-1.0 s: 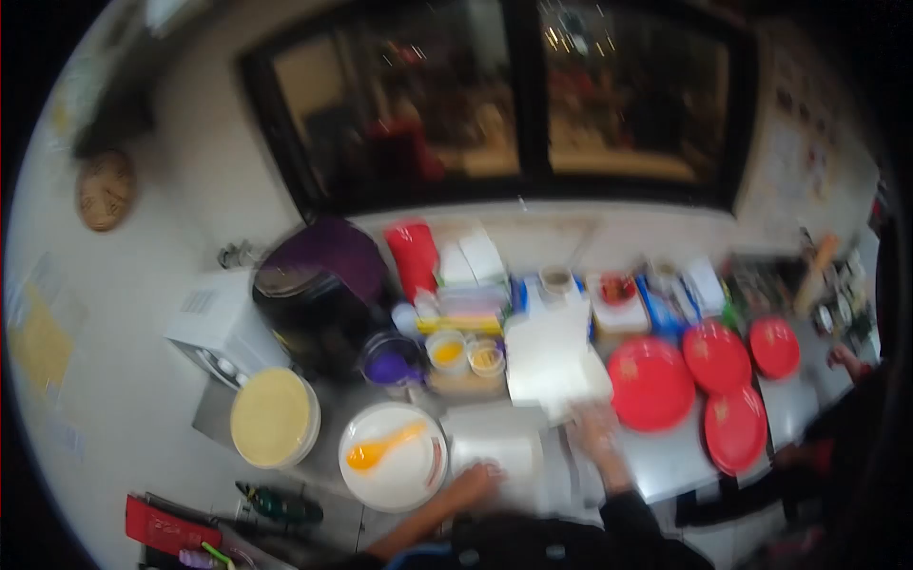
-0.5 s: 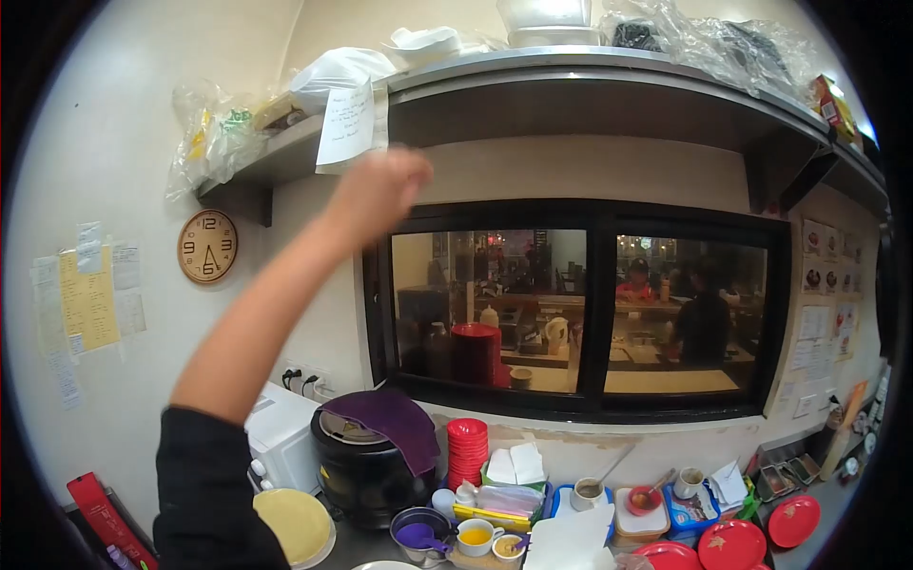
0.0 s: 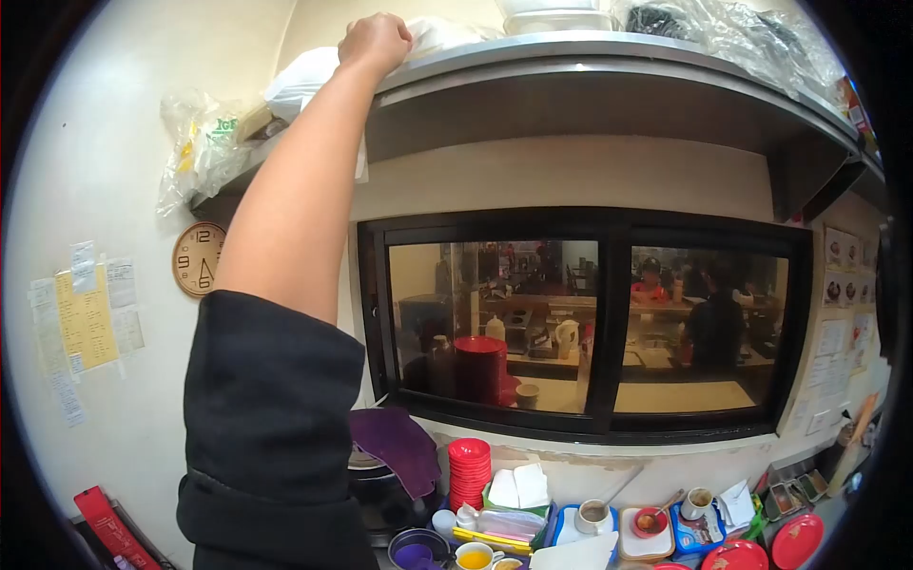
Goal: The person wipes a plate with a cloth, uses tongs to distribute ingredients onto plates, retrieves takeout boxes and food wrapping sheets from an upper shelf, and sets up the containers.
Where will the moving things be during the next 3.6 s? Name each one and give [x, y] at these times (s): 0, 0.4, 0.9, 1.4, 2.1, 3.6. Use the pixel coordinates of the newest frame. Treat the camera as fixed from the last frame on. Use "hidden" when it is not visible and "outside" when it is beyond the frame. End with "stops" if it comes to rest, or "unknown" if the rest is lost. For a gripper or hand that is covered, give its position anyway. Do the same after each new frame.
white food wrapping sheet: [399, 35] [405, 35] [338, 87] [586, 565] outside outside

